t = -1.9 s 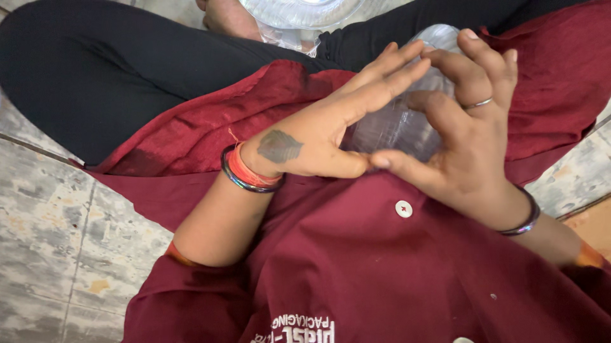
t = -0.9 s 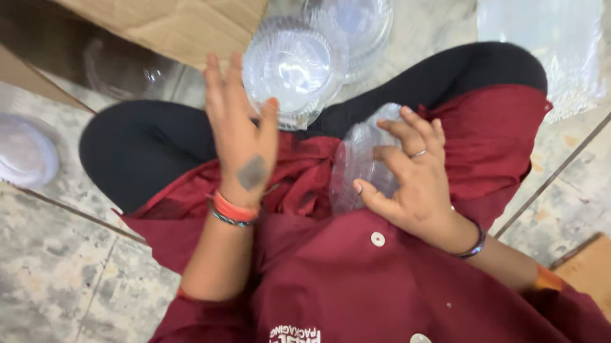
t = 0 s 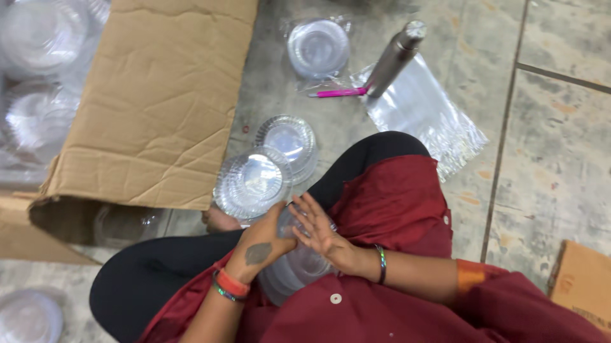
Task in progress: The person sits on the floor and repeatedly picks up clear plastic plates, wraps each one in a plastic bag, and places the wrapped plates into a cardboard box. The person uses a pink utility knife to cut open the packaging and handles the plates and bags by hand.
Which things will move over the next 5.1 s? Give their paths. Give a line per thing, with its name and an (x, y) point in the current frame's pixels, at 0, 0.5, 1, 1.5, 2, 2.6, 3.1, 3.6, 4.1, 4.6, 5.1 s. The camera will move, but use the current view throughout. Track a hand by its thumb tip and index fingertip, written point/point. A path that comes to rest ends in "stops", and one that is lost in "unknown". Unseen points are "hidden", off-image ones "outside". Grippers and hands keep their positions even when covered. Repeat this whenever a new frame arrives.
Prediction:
stack of clear plastic plates: (296, 255) (301, 231) (375, 225) (347, 216) (397, 216) (417, 204) (484, 200) (495, 199) stops
clear plastic bag: hidden hidden hidden hidden hidden hidden hidden hidden (420, 113) (430, 109) (509, 149)
left hand: (293, 242)/(282, 201) (281, 230)/(272, 191) (356, 220)/(342, 180) (323, 210)/(304, 185) (358, 198)/(356, 185) (406, 224)/(382, 189) (385, 214)/(360, 176) (385, 221)/(358, 182) (377, 203)/(350, 166) (408, 72)/(389, 33) (409, 80)/(386, 37)
right hand: (330, 239)/(304, 195) (339, 203)/(345, 172) (391, 207)/(397, 176) (375, 196)/(374, 170) (430, 180)/(422, 171) (432, 211)/(418, 191) (490, 211)/(489, 204) (492, 172)/(519, 163) (416, 137)/(416, 136) (420, 136)/(419, 135) (561, 140)/(543, 139)

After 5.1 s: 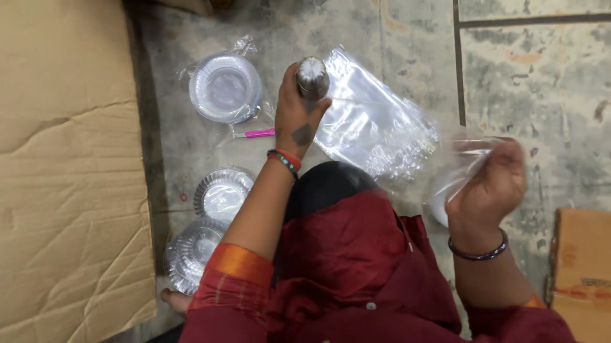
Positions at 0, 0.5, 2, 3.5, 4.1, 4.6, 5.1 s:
stack of clear plastic plates: (453, 192) (453, 192) (453, 192) (477, 200) (418, 212) (302, 327) (320, 298)
clear plastic bag: (453, 162) (340, 216) (267, 266) (529, 179) (595, 100) (250, 218) (265, 223)
steel water bottle: (312, 81) (310, 99) stops
left hand: (332, 100)/(289, 63) (267, 228)/(273, 224) (266, 261)/(267, 246) (483, 227)/(453, 191) (392, 214)/(370, 178) (268, 341)/(253, 275) (288, 316)/(268, 258)
right hand: (506, 145)/(486, 147) (413, 167)/(397, 183) (252, 305)/(233, 295) (534, 210)/(532, 195) (551, 173)/(551, 149) (281, 233)/(266, 230) (297, 262)/(283, 255)

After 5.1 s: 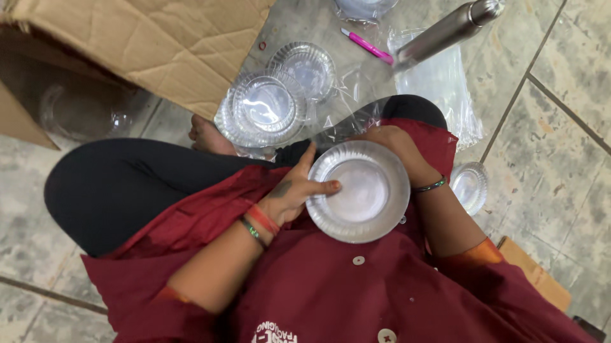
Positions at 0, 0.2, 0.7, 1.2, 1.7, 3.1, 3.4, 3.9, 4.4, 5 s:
stack of clear plastic plates: (358, 191) (368, 178) (385, 201) (375, 191) (381, 186) (364, 170) (358, 178) (356, 184) (384, 172) (368, 143)
clear plastic bag: (346, 110) (352, 113) (368, 118) (375, 118) (377, 112) (395, 111) (391, 114) (403, 111) (408, 110) (409, 110)
left hand: (340, 185)/(318, 143) (348, 175)/(344, 143) (372, 190)/(380, 148) (365, 181)/(366, 136) (368, 176)/(358, 125) (349, 161)/(350, 120) (344, 169)/(344, 125) (346, 173)/(349, 123) (375, 160)/(383, 120) (354, 137)/(348, 104)
right hand: (360, 153)/(348, 142) (382, 132)/(367, 129) (378, 142)/(377, 127) (397, 127)/(391, 123) (396, 137)/(390, 128) (420, 155)/(408, 137) (415, 158)/(400, 141) (414, 152)/(405, 131) (439, 150)/(427, 136) (401, 174)/(392, 153)

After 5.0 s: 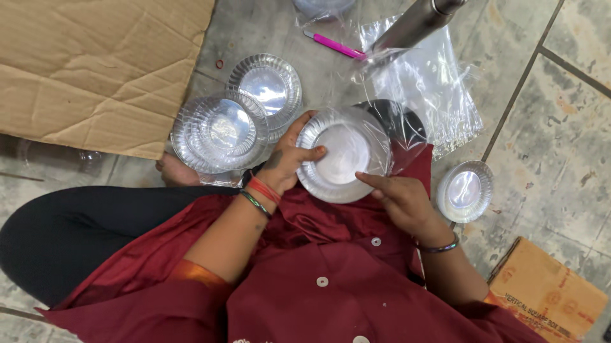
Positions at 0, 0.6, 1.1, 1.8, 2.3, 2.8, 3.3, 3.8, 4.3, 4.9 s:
stack of clear plastic plates: (342, 155) (321, 138) (287, 122) (279, 124) (271, 120) (283, 120) (279, 127) (277, 129) (275, 143) (311, 136)
stack of clear plastic plates: (464, 191) (464, 191) (464, 191) (462, 174) (304, 195) (335, 214) (310, 189) (298, 203) (274, 148) (309, 142)
clear plastic bag: (377, 119) (323, 138) (308, 138) (303, 141) (275, 118) (290, 124) (284, 129) (282, 136) (280, 155) (314, 142)
left hand: (324, 152)/(317, 114) (275, 136)/(263, 140) (274, 181)/(287, 171) (289, 190)/(285, 169) (288, 189)/(254, 149) (316, 205)/(311, 160) (296, 188)/(284, 155) (279, 197)/(251, 161) (261, 167)/(256, 155) (305, 157)/(295, 132)
right hand: (370, 193)/(357, 172) (371, 159)/(360, 143) (449, 139)/(467, 127) (476, 178)/(490, 178) (361, 189)/(370, 139) (344, 136)/(345, 130) (313, 135)/(321, 107) (332, 170)/(321, 151) (308, 209)/(290, 202) (362, 142)/(361, 133)

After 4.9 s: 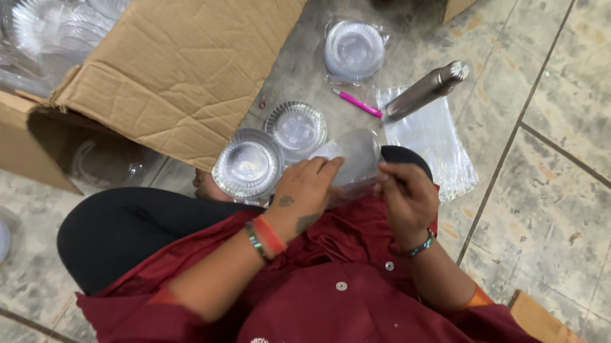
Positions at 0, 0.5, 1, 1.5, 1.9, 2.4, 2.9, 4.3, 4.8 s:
stack of clear plastic plates: (346, 164) (283, 176) (267, 146) (359, 36) (355, 23) (357, 35) stops
stack of clear plastic plates: (346, 167) (284, 179) (271, 153) (362, 40) (359, 29) stops
clear plastic bag: (348, 169) (296, 187) (278, 154) (353, 41) (349, 27) (346, 46) stops
small stack of clear fluted plates: (295, 131) (295, 131) (295, 131) (295, 131) (295, 131) (294, 132) (300, 121) (296, 115) (298, 126)
left hand: (338, 181)/(333, 159) (334, 183)/(338, 174) (300, 168)/(293, 160) (245, 110)/(210, 61) (246, 113)/(218, 68) (239, 110)/(224, 74) (285, 135)/(284, 130) (284, 178)/(276, 177) (294, 166)/(290, 148)
right hand: (386, 174)/(386, 165) (319, 250)/(335, 173) (315, 189)/(319, 164) (349, 76)/(363, 44) (337, 80)/(356, 41) (296, 138)/(322, 99) (303, 105)/(323, 84) (311, 159)/(320, 162) (311, 109)/(331, 94)

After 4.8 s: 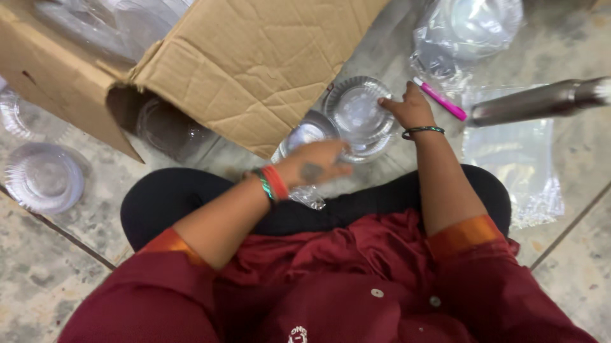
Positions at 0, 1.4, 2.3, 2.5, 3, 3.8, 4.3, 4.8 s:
small stack of clear fluted plates: (360, 114) (324, 123) (311, 154) (301, 159) (307, 163) (313, 162) (314, 148) (314, 148)
single clear plastic plate: hidden (367, 112) (367, 112) (367, 112) (364, 125) (317, 166) (335, 139) (345, 105)
left hand: (356, 171)/(353, 147) (307, 126)/(306, 114) (299, 108)/(284, 118) (308, 111)/(298, 121) (310, 148)/(293, 123) (314, 139)/(300, 130) (320, 130)/(318, 107) (321, 112)/(328, 88)
right hand: (380, 100)/(406, 84) (326, 187)/(328, 175) (340, 176)/(337, 173) (320, 190)/(311, 181) (381, 109)/(387, 100) (341, 153)/(349, 140) (362, 129)/(362, 124) (374, 118)/(378, 107)

